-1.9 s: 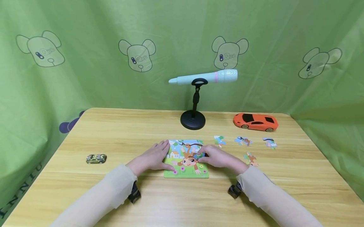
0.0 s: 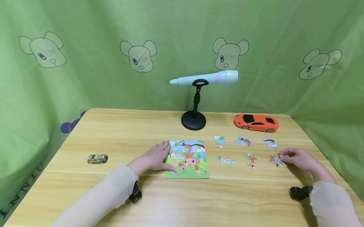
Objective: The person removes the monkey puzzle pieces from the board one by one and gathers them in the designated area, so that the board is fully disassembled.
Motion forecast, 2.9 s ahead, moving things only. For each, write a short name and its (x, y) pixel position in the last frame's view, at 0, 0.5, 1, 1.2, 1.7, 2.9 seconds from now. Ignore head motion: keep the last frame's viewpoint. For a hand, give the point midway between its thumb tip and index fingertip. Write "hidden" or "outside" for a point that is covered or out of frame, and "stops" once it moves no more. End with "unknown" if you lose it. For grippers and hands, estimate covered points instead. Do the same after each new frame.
right hand: (286, 156) (270, 142) (220, 147) (205, 155) (186, 165) (183, 163)

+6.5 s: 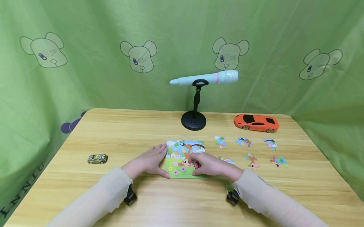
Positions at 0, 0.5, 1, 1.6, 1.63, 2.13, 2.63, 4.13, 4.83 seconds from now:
green edge puzzle piece with pink flower: (187, 171) (187, 170) (187, 170) (188, 167) (189, 166) (215, 163) (252, 180) (258, 190) (258, 190)
right hand: (200, 168) (200, 166) (200, 162) (201, 160) (202, 160) (228, 158) (263, 172) (236, 161) (210, 163)

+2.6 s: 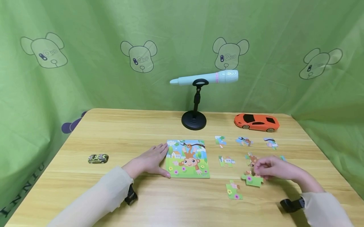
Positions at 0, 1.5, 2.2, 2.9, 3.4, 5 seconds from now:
green edge puzzle piece with pink flower: (253, 180) (261, 190) stops
right hand: (264, 171) (237, 160) (211, 162) (209, 164) (209, 162) (212, 157)

